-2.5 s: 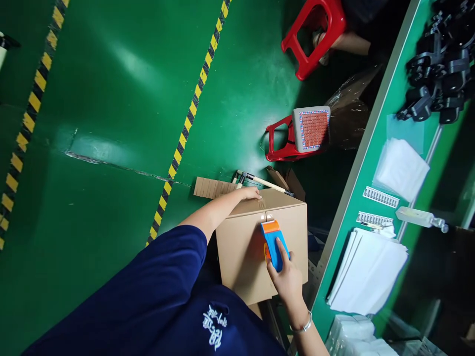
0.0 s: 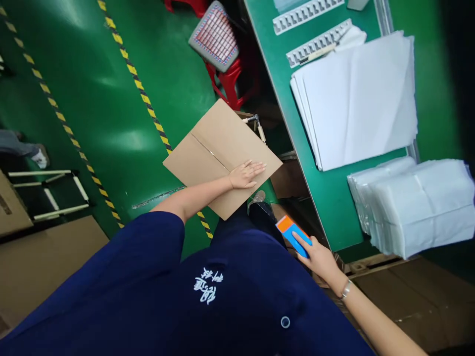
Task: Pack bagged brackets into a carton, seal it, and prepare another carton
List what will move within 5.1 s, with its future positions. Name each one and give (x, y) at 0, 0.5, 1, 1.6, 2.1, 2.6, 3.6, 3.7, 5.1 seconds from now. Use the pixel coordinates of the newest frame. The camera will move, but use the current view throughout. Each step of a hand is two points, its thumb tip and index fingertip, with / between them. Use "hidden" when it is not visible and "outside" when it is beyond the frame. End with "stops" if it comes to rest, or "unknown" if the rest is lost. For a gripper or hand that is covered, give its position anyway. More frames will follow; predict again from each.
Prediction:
blue and orange tape dispenser: (294, 235) (285, 223) (278, 214) (268, 236) (243, 225) (225, 242) (205, 241) (196, 253) (161, 155)
left hand: (256, 184)/(265, 170) (255, 209)/(261, 202) (267, 204)/(268, 200) (280, 218)/(274, 220) (290, 158)/(287, 155) (283, 163)/(278, 163) (211, 235)/(216, 229) (205, 242)/(206, 236) (228, 117)/(232, 112)

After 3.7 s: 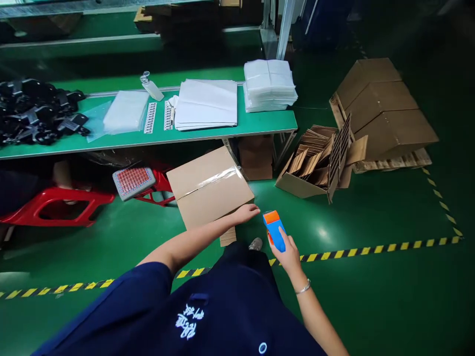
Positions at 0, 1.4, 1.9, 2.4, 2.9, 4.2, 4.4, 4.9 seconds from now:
blue and orange tape dispenser: (275, 230) (173, 222) (191, 250) (222, 235) (255, 120) stops
left hand: (262, 211)/(260, 214) (179, 172)/(179, 171) (179, 172)/(179, 174) (178, 172)/(181, 168) (221, 174)/(216, 166) (228, 149)/(229, 150) (230, 151)/(228, 152) (223, 143)/(223, 144)
right hand: (274, 245)/(280, 229) (164, 239)/(174, 221) (183, 261)/(195, 247) (219, 225)/(228, 219) (255, 125)/(254, 118) (253, 197)/(254, 197) (253, 192)/(251, 192) (256, 181)/(255, 180)

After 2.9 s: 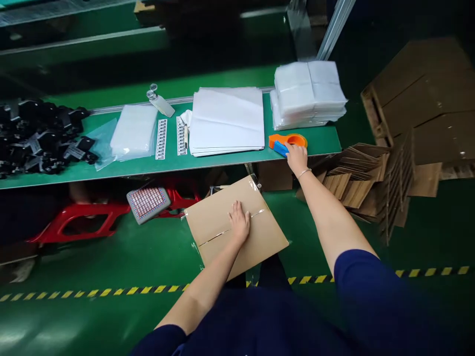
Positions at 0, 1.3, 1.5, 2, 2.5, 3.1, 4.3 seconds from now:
brown cardboard carton: (235, 228) (235, 228) (235, 228) (235, 228) (235, 228) (235, 228) (224, 236)
left hand: (246, 214)/(240, 203) (253, 179)/(252, 178) (254, 180)/(251, 180) (246, 173)/(246, 172) (215, 236)/(212, 227) (203, 229)/(195, 219) (211, 281)/(208, 275)
right hand: (288, 155)/(286, 143) (287, 247)/(284, 238) (285, 239)/(280, 233) (287, 221)/(284, 216) unknown

